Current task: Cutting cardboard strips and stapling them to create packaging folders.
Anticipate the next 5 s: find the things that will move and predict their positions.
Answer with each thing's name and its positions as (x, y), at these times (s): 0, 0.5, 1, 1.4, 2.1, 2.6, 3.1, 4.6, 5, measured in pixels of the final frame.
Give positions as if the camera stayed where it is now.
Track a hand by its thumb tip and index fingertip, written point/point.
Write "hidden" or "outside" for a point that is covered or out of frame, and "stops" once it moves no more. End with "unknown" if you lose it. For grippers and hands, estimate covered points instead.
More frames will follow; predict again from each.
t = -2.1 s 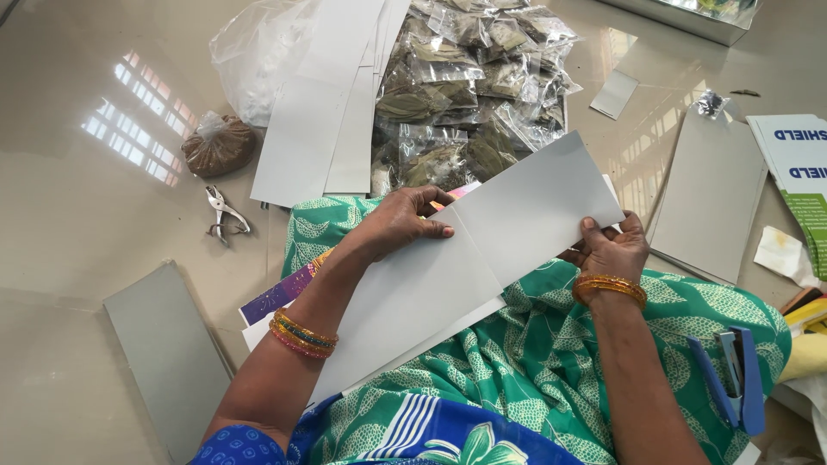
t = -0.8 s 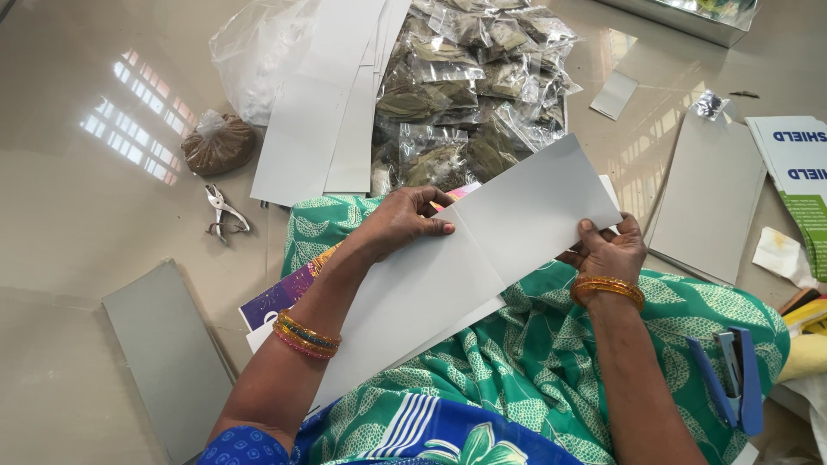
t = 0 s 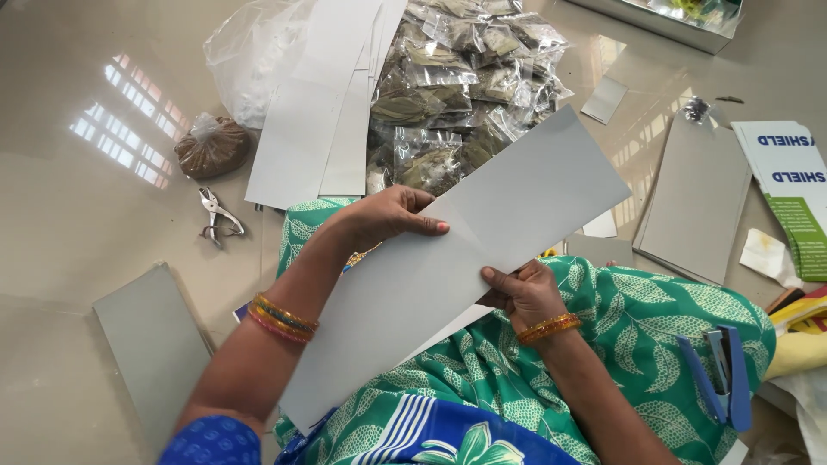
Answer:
blue stapler: (721, 377) (723, 371) (542, 310) (522, 295) (532, 290) (528, 300) (517, 293) (625, 182) (585, 243)
long joined grey cardboard strip: (446, 258) (447, 243) (481, 245) (477, 242) (490, 240) (485, 278) (491, 268) (473, 168) (463, 217)
left hand: (445, 224)/(451, 216) (434, 208)/(441, 201) (439, 201)/(454, 192) (450, 210)/(458, 203) (471, 220)/(473, 215) (489, 249)/(496, 234) (488, 244)/(496, 226) (483, 171)/(406, 93) (446, 212)/(451, 201)
right hand: (487, 269)/(486, 263) (671, 357)/(771, 344) (527, 301)/(515, 271) (503, 277)/(498, 281) (519, 280)/(523, 304) (520, 278)/(514, 264) (508, 269)/(509, 250) (554, 201)/(577, 188) (573, 219)/(568, 225)

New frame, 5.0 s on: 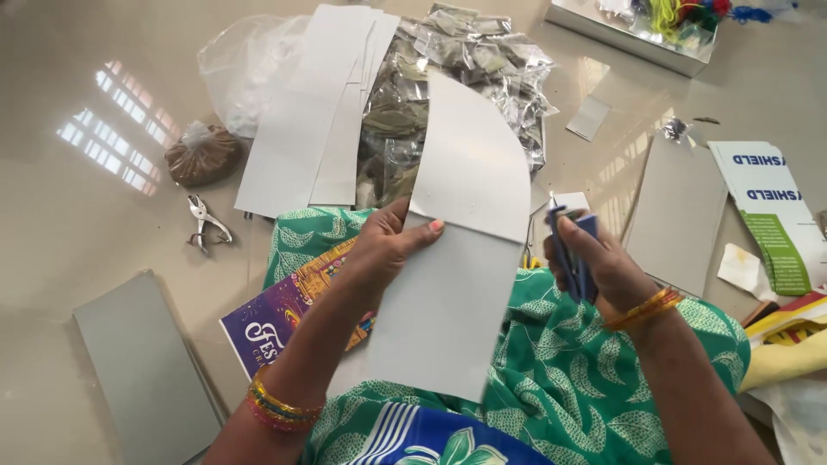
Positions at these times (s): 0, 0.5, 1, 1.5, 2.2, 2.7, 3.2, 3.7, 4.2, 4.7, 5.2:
blue stapler: (572, 252) (535, 264) (539, 262) (541, 217) (704, 357) (698, 347) (710, 365) stops
long joined grey cardboard strip: (459, 226) (518, 176) (528, 175) (434, 46) (343, 71) stops
purple printed festival card: (317, 287) (317, 287) (317, 287) (317, 287) (350, 290) (226, 274) (233, 260) stops
white rectangular card: (351, 371) (351, 371) (351, 371) (351, 371) (351, 371) (351, 371) (384, 321) (434, 283) (445, 276) stops
grey rectangular cardboard sheet: (145, 364) (145, 364) (145, 364) (145, 364) (145, 364) (145, 364) (145, 364) (145, 364) (145, 364) (130, 369) (78, 393)
left hand: (439, 220)/(444, 209) (439, 238)/(449, 214) (449, 236)/(457, 211) (310, 180)/(295, 160) (436, 324)/(395, 217) (305, 246)/(241, 162) (426, 345)/(385, 263) (281, 288)/(224, 260) (184, 402)/(94, 435) (206, 418)/(90, 429) (133, 439)/(58, 445)
right hand: (561, 229)/(556, 234) (522, 270)/(517, 266) (518, 263)/(522, 260) (530, 212)/(530, 201) (674, 352)/(743, 348) (657, 333)/(728, 321) (452, 294)/(468, 264) (521, 266)/(522, 256) (529, 269)/(529, 260) (523, 271)/(523, 262) (521, 273)/(524, 262)

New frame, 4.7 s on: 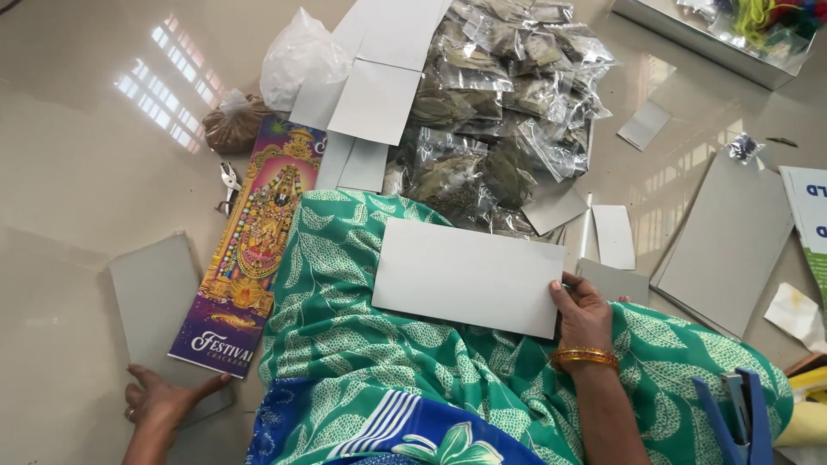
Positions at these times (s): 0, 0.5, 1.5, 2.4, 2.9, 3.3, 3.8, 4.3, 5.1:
white rectangular card: (469, 276) (473, 278) (512, 342) (460, 191) (500, 239) (475, 287) (485, 314) (484, 321) (504, 224)
grey rectangular cardboard sheet: (162, 323) (117, 336) (324, 281) stops
small square grey card: hidden hidden hidden hidden outside (743, 464) (622, 321) (583, 295) (691, 321)
left hand: (226, 378)/(124, 370) (160, 386)/(96, 380) (481, 306)/(485, 257) (420, 176)/(433, 170) (447, 211)/(452, 205) (459, 243)/(458, 227) (494, 265)/(498, 261) (514, 252)/(519, 258) (472, 192)/(476, 187)
right hand: (556, 282)/(557, 272) (554, 284)/(558, 273) outside outside outside unknown

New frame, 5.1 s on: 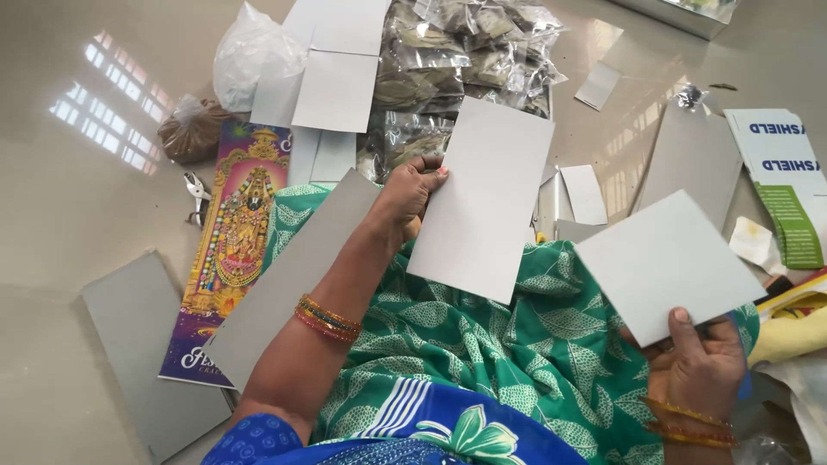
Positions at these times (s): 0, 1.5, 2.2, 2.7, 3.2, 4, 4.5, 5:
white rectangular card: (482, 198) (556, 267) (622, 240) (463, 283) (472, 260) stops
grey rectangular cardboard sheet: (297, 278) (297, 278) (387, 205) (454, 155) (433, 117) (444, 83) (458, 85) (473, 78)
small square grey card: (668, 265) (563, 331) stops
left hand: (447, 170)/(450, 165) (465, 250)/(439, 202) (365, 152)/(374, 143) (423, 214)/(424, 212) (410, 133)/(421, 129) (409, 77)/(430, 86) (422, 144)/(440, 147) (452, 155)/(449, 141)
right hand: (682, 307)/(690, 283) (567, 306)/(562, 291) (662, 266)/(655, 247) (503, 260)/(507, 239) (512, 227)/(511, 209) (500, 219)/(498, 197) (507, 223)/(507, 193) (505, 228)/(510, 193)

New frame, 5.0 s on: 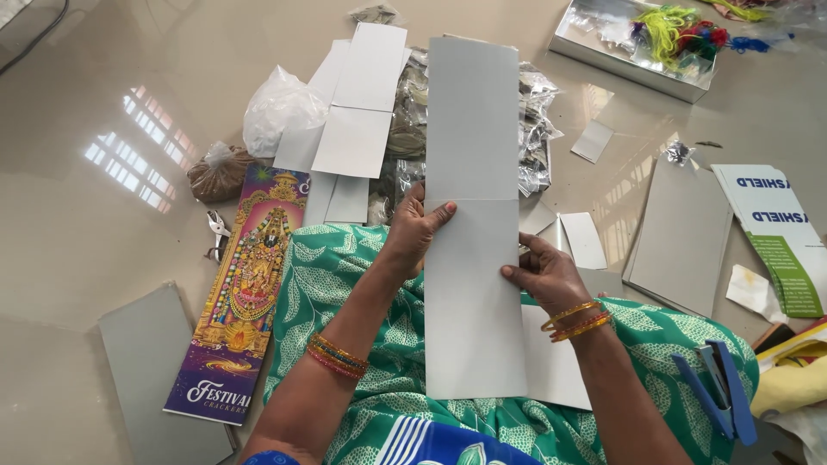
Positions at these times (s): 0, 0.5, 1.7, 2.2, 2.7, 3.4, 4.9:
purple printed festival card: (248, 282) (248, 282) (248, 282) (248, 282) (248, 282) (240, 290) (284, 291)
white rectangular card: (474, 297) (487, 297) (438, 238) (438, 235) (490, 269) (513, 316) (306, 372)
grey rectangular cardboard sheet: (473, 136) (515, 123) (590, 219) (598, 202) (634, 137) (616, 221) (422, 257)
left hand: (454, 201)/(451, 189) (478, 207)/(470, 181) (495, 260)/(493, 255) (469, 277)/(478, 271) (353, 204)/(355, 211) (267, 339)/(193, 313) (178, 385)/(227, 371)
right hand: (504, 268)/(508, 236) (530, 214)/(529, 209) (531, 236)/(545, 244) (531, 236)/(536, 232) (584, 221)/(578, 205) (605, 272)/(594, 264) (399, 312)/(404, 322)

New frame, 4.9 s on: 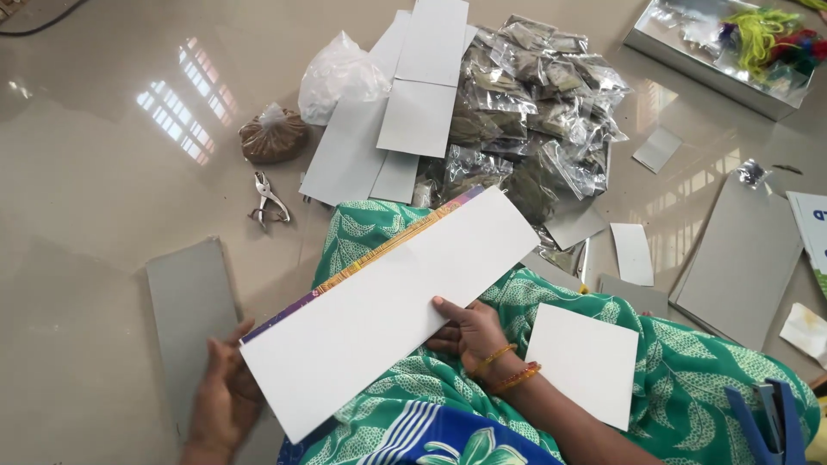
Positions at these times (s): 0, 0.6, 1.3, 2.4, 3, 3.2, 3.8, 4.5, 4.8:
blue stapler: (770, 424) (770, 424) (770, 424) (770, 424) (770, 424) (770, 424) (770, 424) (761, 408) (684, 397)
purple printed festival card: (362, 265) (362, 266) (366, 265) (346, 285) stops
white rectangular card: (342, 342) (344, 346) (353, 336) (362, 335) (393, 332) (400, 328) (385, 337) (439, 318) (468, 306)
grey rectangular cardboard sheet: (472, 245) (467, 245) (476, 236) (478, 225) (524, 198) (528, 208) (524, 226) (608, 202) (659, 171)
left hand: (224, 336)/(267, 329) (237, 335)/(246, 324) (254, 338)/(262, 321) (275, 315)/(254, 292) (441, 255)/(438, 231) (436, 252)/(436, 227) (427, 252)/(423, 236) (488, 244)/(490, 225) (517, 226)/(518, 211)
right hand: (441, 297)/(443, 307) (431, 301)/(438, 318) (443, 292)/(450, 305) (454, 290)/(451, 301) (515, 281)/(492, 295) (511, 289)/(490, 298) (493, 310)/(477, 318) (705, 389)/(790, 374) (657, 379)/(658, 348)

